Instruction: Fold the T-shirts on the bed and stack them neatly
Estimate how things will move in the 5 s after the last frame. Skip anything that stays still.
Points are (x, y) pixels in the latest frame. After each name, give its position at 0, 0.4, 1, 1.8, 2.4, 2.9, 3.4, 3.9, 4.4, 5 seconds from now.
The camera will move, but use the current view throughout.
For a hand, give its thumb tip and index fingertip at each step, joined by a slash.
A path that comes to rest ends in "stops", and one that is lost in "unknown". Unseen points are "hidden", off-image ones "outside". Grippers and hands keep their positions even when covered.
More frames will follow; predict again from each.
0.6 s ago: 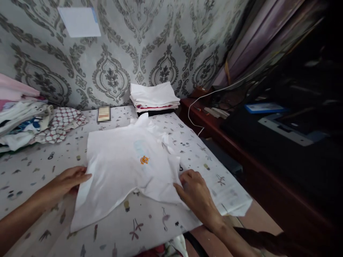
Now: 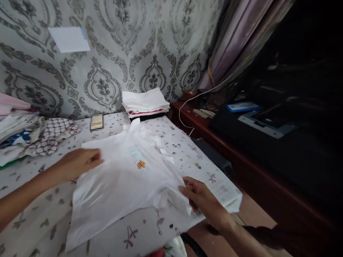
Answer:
white T-shirt with orange cartoon print: (130, 171) (135, 174) (136, 171) (133, 166) (130, 168) (132, 172) (133, 170) (129, 171) (129, 170) (125, 162)
left hand: (105, 163)/(98, 167) (151, 135)/(154, 135) (153, 132)/(155, 131) (173, 190)/(176, 176) (166, 199)/(178, 189) (101, 165)/(105, 162) (86, 147)/(86, 145) (84, 147)/(89, 143) (82, 156)/(80, 159) (83, 165)/(85, 177)
right hand: (175, 187)/(180, 189) (177, 184)/(181, 190) (184, 174)/(183, 178) (191, 202)/(191, 197) (192, 190)/(189, 175) (161, 191)/(160, 187) (103, 218)/(97, 228) (84, 244)/(82, 241) (89, 205)/(90, 207) (105, 177)/(109, 176)

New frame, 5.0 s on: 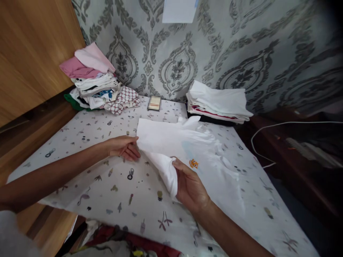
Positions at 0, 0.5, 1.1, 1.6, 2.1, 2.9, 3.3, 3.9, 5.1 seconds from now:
white T-shirt with orange cartoon print: (185, 156) (179, 164) (174, 164) (175, 164) (177, 164) (176, 165) (173, 166) (181, 170) (179, 172)
left hand: (143, 136)/(139, 146) (143, 136)/(142, 125) (143, 120)/(143, 117) (148, 120)/(146, 121) (189, 142)/(193, 138) (172, 140)/(174, 134) (151, 122)/(150, 118) (147, 136)/(149, 139) (203, 153)/(208, 146)
right hand: (171, 162)/(171, 161) (153, 190)/(147, 185) (200, 118)/(199, 118) (198, 110)/(202, 111) (196, 113)/(202, 113) (200, 115)/(201, 115) (195, 120)/(196, 115) (219, 145)/(214, 144) (215, 130)/(214, 132)

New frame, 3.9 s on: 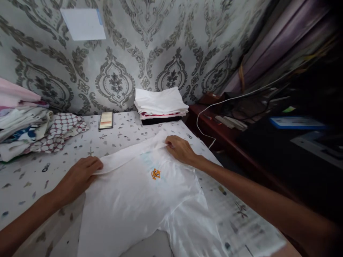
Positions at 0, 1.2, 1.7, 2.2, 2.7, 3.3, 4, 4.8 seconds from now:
white T-shirt with orange cartoon print: (145, 189) (146, 189) (148, 191) (143, 190) (141, 191) (139, 189) (137, 189) (136, 191)
left hand: (94, 170)/(100, 171) (158, 161)/(161, 151) (158, 162)/(161, 166) (111, 167)/(110, 165) (88, 163)/(92, 162) (90, 160)/(88, 160) (111, 172)/(111, 162) (91, 162)/(85, 163)
right hand: (170, 146)/(166, 146) (166, 131)/(165, 133) (168, 131)/(168, 129) (150, 165)/(150, 161) (150, 162)/(150, 164) (97, 147)/(93, 150) (98, 154)/(92, 156) (96, 152)/(92, 155)

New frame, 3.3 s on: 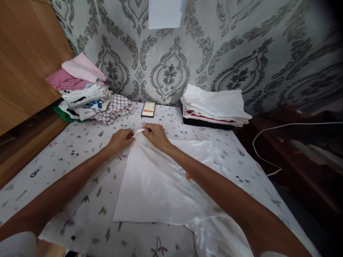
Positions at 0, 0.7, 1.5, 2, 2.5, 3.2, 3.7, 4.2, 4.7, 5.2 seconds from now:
left hand: (133, 139)/(132, 139) (149, 156)/(149, 147) (135, 141)/(130, 140) (131, 139)/(131, 140) (129, 135)/(135, 134) (134, 137)/(137, 134) (143, 146)/(144, 134) (127, 165)/(131, 163) (124, 159)/(132, 156) (122, 165)/(126, 167)
right hand: (144, 130)/(139, 132) (143, 136)/(137, 137) (142, 134)/(139, 135) (140, 139)/(135, 138) (164, 141)/(158, 138) (187, 140)/(180, 135) (189, 145)/(190, 135) (131, 225)/(130, 196) (140, 186)/(145, 186) (127, 220)/(125, 206)

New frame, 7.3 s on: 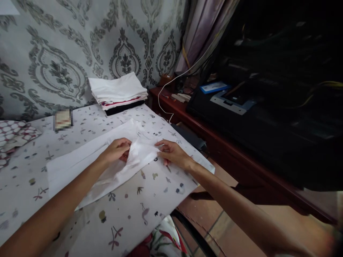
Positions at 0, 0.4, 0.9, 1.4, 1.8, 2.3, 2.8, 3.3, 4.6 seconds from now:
left hand: (135, 146)/(132, 147) (132, 145)/(130, 145) (128, 140)/(130, 138) (133, 145)/(132, 146) (127, 141)/(127, 143) stops
right hand: (155, 154)/(156, 147) (156, 153)/(155, 146) (157, 151)/(155, 144) (165, 141)/(163, 140) (159, 149)/(158, 147) (175, 129)/(167, 131) (175, 128)/(164, 127) (174, 128)/(164, 129) (143, 100)/(136, 107)

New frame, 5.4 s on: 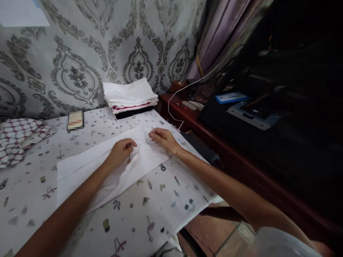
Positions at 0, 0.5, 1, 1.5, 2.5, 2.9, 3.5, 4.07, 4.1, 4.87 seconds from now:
left hand: (131, 148)/(136, 147) (134, 140)/(136, 139) (135, 140)/(135, 140) (122, 158)/(124, 154) (78, 191)/(68, 201) (71, 193)/(70, 194) (124, 155)/(124, 154) (122, 150)/(123, 149) (123, 150)/(123, 149) (72, 187)/(76, 183)
right hand: (150, 133)/(149, 136) (150, 149)/(146, 146) (144, 149)/(140, 145) (139, 152)/(139, 148) (127, 152)/(126, 152) (127, 152)/(124, 148) (145, 144)/(144, 145) (149, 140)/(148, 139) (149, 140)/(148, 139) (136, 161)/(128, 155)

